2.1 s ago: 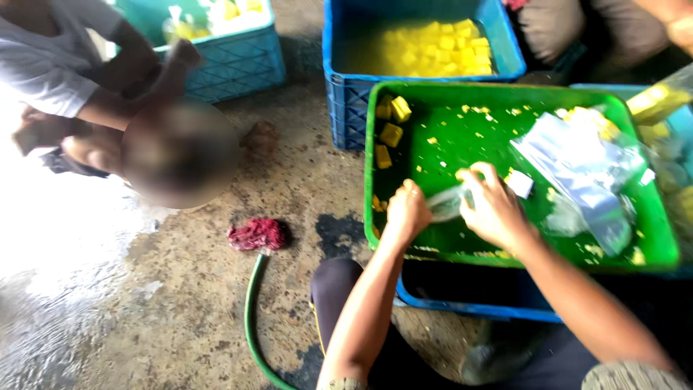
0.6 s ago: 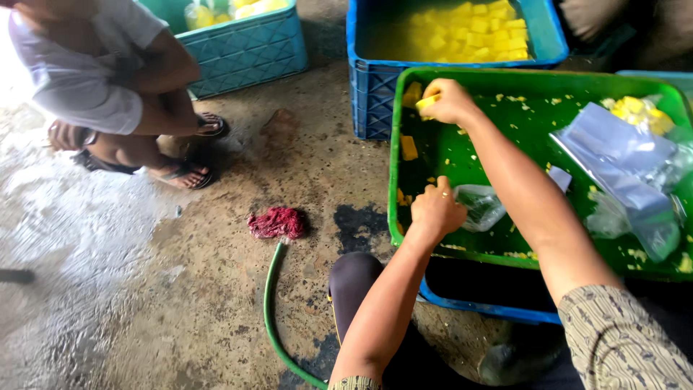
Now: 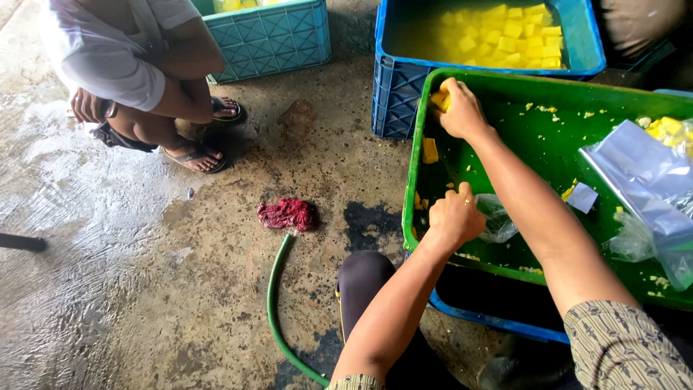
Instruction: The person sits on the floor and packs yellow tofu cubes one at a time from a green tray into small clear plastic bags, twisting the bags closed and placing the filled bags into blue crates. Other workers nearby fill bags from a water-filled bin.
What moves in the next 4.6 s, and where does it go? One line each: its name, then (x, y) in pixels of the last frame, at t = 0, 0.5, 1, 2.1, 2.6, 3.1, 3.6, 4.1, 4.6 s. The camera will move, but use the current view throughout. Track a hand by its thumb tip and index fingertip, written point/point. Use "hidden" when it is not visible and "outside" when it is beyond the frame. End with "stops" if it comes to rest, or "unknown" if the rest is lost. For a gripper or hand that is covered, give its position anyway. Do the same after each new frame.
small clear plastic bag: (495, 219) (495, 217) (503, 225) (481, 235) (485, 223) (492, 228) (499, 239) (486, 243) (478, 247)
handful of yellow tofu cubes: (440, 101) (439, 106) (523, 150) (521, 224) (486, 224) (487, 228) (495, 244) hidden hidden
yellow tofu cube: (430, 151) (430, 151) (430, 151) (430, 151) (430, 151) (430, 151) (534, 200) (499, 234) (489, 235)
left hand: (476, 211)/(462, 195) (476, 212)/(461, 195) (476, 222)/(465, 202) (465, 224)/(455, 217) (468, 215)/(464, 215) (489, 242)/(485, 219) (493, 236)/(489, 215) (487, 229)/(483, 213) (475, 226)/(476, 217)
right hand: (430, 107)/(439, 80) (430, 108)/(436, 86) (508, 151)/(526, 131) (525, 225)/(510, 215) (490, 235)/(502, 216) (454, 170)/(457, 142) (553, 200)/(528, 189) (521, 231)/(517, 222) (493, 237)/(495, 231)

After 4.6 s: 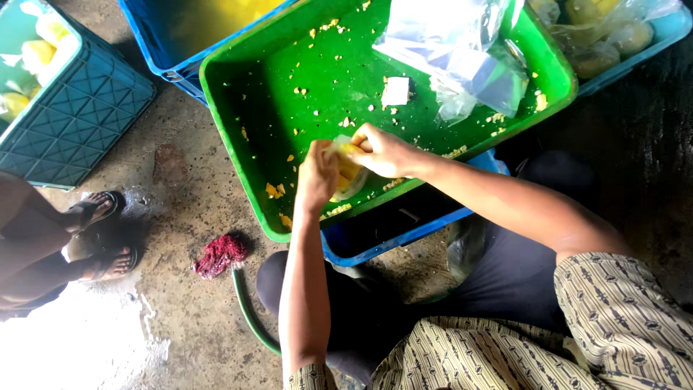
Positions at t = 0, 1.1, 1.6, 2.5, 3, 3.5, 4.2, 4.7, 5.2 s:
small clear plastic bag: (346, 169) (348, 167) (357, 164) (365, 166) (356, 168) (354, 170) (356, 175) (354, 174) (358, 170)
left hand: (330, 155)/(330, 145) (344, 156)/(338, 144) (364, 167)/(364, 166) (354, 189)/(345, 186) (328, 182)/(321, 166) (325, 164)/(318, 152) (348, 188)/(326, 182) (355, 178)/(346, 164) (354, 169)/(347, 159)
right hand: (348, 154)/(352, 145) (345, 155)/(348, 131) (357, 131)/(357, 130) (366, 168)/(360, 162) (387, 147)/(393, 146) (379, 160)/(353, 135) (365, 186)/(375, 174) (366, 160)/(364, 159) (364, 163)/(372, 162)

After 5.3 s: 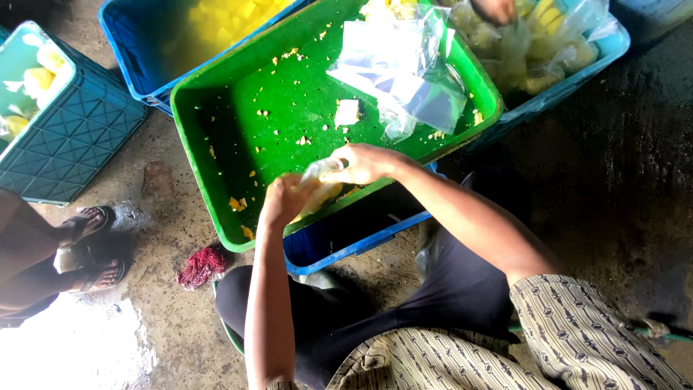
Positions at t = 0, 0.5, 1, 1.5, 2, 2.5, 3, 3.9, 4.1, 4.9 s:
small clear plastic bag: (321, 184) (328, 189) (328, 179) (292, 170) (280, 160) (287, 165) (262, 178) (263, 183) (262, 183) (325, 168)
left hand: (317, 185)/(310, 182) (322, 186)/(315, 186) (331, 185)/(327, 183) (304, 164)/(312, 151) (274, 152)/(291, 135) (283, 161)/(299, 146) (250, 178)/(265, 151) (243, 182)/(253, 148) (242, 183)/(252, 147) (332, 180)/(342, 164)
right hand: (323, 181)/(338, 173) (325, 174)/(327, 177) (347, 200)/(329, 173) (276, 148)/(286, 146) (305, 142)/(300, 136) (320, 161)/(311, 146) (309, 180)/(303, 158) (303, 206)/(297, 165) (307, 207)/(302, 175) (340, 131)/(336, 130)

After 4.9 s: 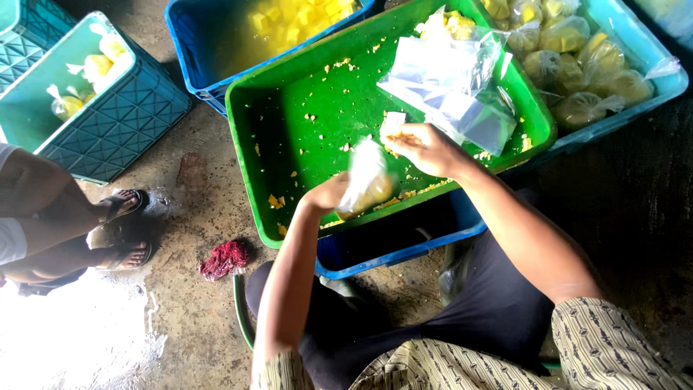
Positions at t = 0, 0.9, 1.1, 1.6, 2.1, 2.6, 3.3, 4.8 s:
small clear plastic bag: (365, 180) (366, 197) (373, 194) (391, 215) (366, 218) (330, 208) (325, 183) (306, 100)
handful of yellow tofu cubes: hidden hidden hidden hidden hidden hidden (354, 28) (344, 74)
green plastic tray: (387, 117) (387, 117) (387, 117) (373, 122) (369, 112) (348, 102) stops
left hand: (371, 193)/(381, 178) (352, 212)/(348, 184) (363, 206)/(359, 187) (387, 259)/(372, 195) (347, 245)/(355, 193) (309, 219)/(322, 180) (311, 200)/(312, 172) (293, 96)/(291, 94)
right hand: (387, 147)/(381, 145) (379, 196)/(378, 187) (380, 192)/(372, 167) (345, 41)/(343, 34) (393, 67)/(396, 27) (346, 16)/(357, 18) (343, 35)/(356, 17) (348, 69)/(355, 68)

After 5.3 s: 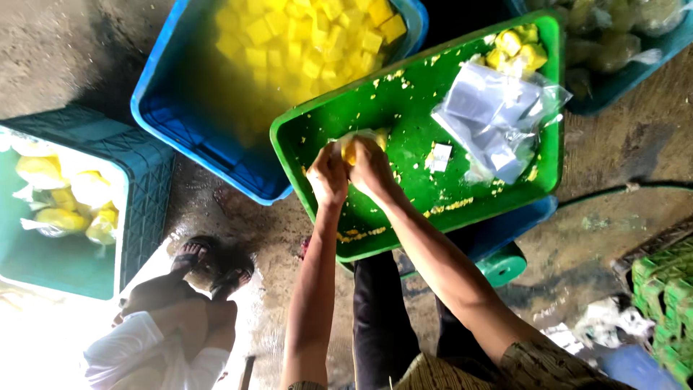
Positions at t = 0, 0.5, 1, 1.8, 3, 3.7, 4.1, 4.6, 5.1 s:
small clear plastic bag: (363, 145) (359, 159) (362, 156) (373, 155) (424, 148) (547, 212) (574, 254) (586, 270) (588, 258)
handful of yellow tofu cubes: (351, 153) (359, 174) (355, 168) (369, 166) hidden (435, 147) stops
left hand: (336, 149)/(338, 143) (350, 202)/(329, 158) (342, 161)/(344, 137) (357, 156)/(354, 130) (440, 158)/(446, 141) (550, 219)/(564, 193) (542, 243)/(569, 232) (545, 252)/(578, 244) (561, 244)/(597, 249)
right hand: (340, 154)/(348, 133) (343, 179)/(361, 144) (346, 171)/(354, 140) (359, 184)/(359, 142) (464, 150)/(461, 133) (585, 216)/(592, 203) (622, 268)/(635, 257) (639, 306)/(651, 304) (613, 283)/(644, 275)

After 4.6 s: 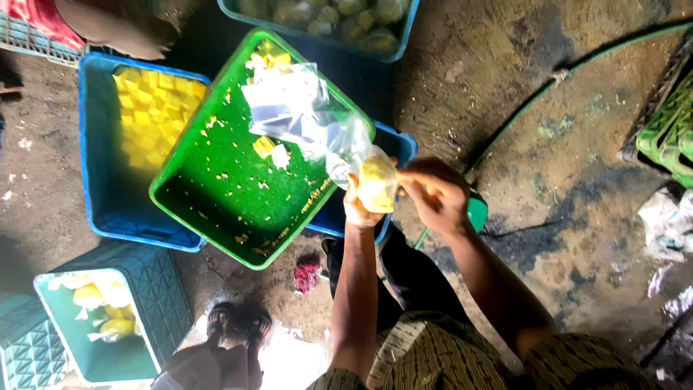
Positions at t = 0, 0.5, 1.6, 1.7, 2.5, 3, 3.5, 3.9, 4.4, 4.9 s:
small clear plastic bag: (367, 171) (370, 161) (275, 192) (269, 188) (275, 195) (277, 193) (269, 194) (266, 194) (271, 189) (268, 187)
handful of yellow tofu cubes: (263, 146) (263, 146) (263, 146) (263, 146) (263, 146) (264, 144) (250, 197) (271, 209) (201, 121) hidden
left hand: (346, 176)/(379, 154) (353, 162)/(387, 150) (290, 202)/(285, 184) (281, 200)/(278, 182) (265, 215)/(261, 215) (266, 204)/(264, 199) (255, 204)/(258, 201) (265, 209)/(253, 203) (277, 195)/(258, 194) (275, 192)/(258, 184)
right hand: (408, 176)/(404, 169) (401, 169)/(407, 149) (286, 163)/(276, 171) (271, 162)/(265, 173) (290, 179)/(291, 179) (254, 146)/(262, 127) (245, 205)/(244, 198) (276, 212)/(262, 195) (193, 129)/(186, 118) (158, 115)/(157, 85)

